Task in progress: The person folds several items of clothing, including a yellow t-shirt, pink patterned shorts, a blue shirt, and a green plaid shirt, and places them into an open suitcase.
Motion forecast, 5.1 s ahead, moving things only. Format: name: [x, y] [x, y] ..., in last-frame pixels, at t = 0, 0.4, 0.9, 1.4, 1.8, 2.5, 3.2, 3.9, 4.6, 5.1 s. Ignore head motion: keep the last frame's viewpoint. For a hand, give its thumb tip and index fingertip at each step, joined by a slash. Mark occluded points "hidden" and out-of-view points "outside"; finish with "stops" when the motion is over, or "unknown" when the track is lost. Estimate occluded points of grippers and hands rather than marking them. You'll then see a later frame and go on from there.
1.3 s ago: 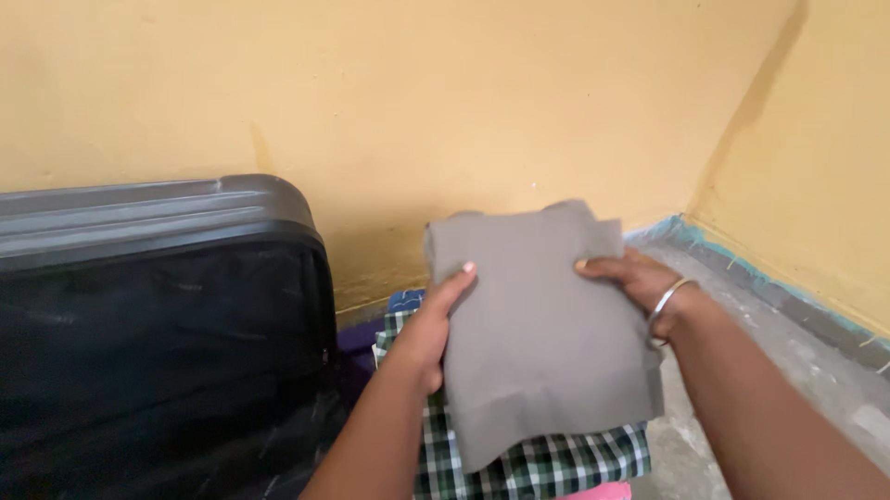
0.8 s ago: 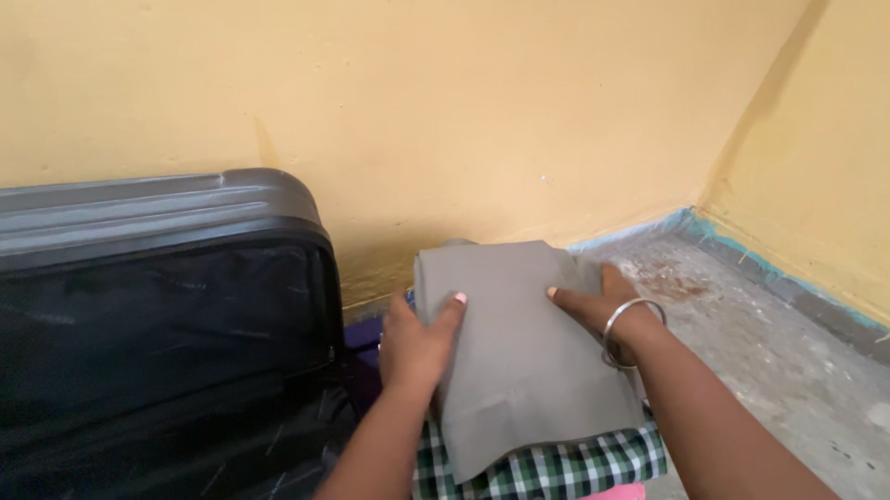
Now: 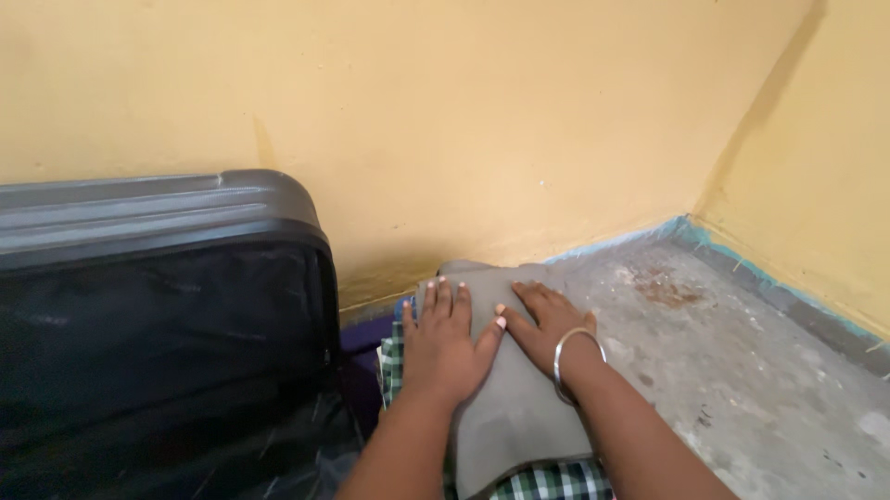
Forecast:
folded grey trousers: [517, 372] [479, 364] stops
dark grey hard-shell suitcase: [167, 344] [167, 344] [167, 344] outside outside outside outside outside outside outside
left hand: [501, 320]/[461, 282] [414, 322]/[381, 263] outside outside outside outside outside outside outside outside
right hand: [501, 315]/[520, 285] [465, 298]/[490, 260] [158, 315]/[93, 177] [156, 295]/[88, 227] [147, 345]/[55, 251] outside outside outside outside outside

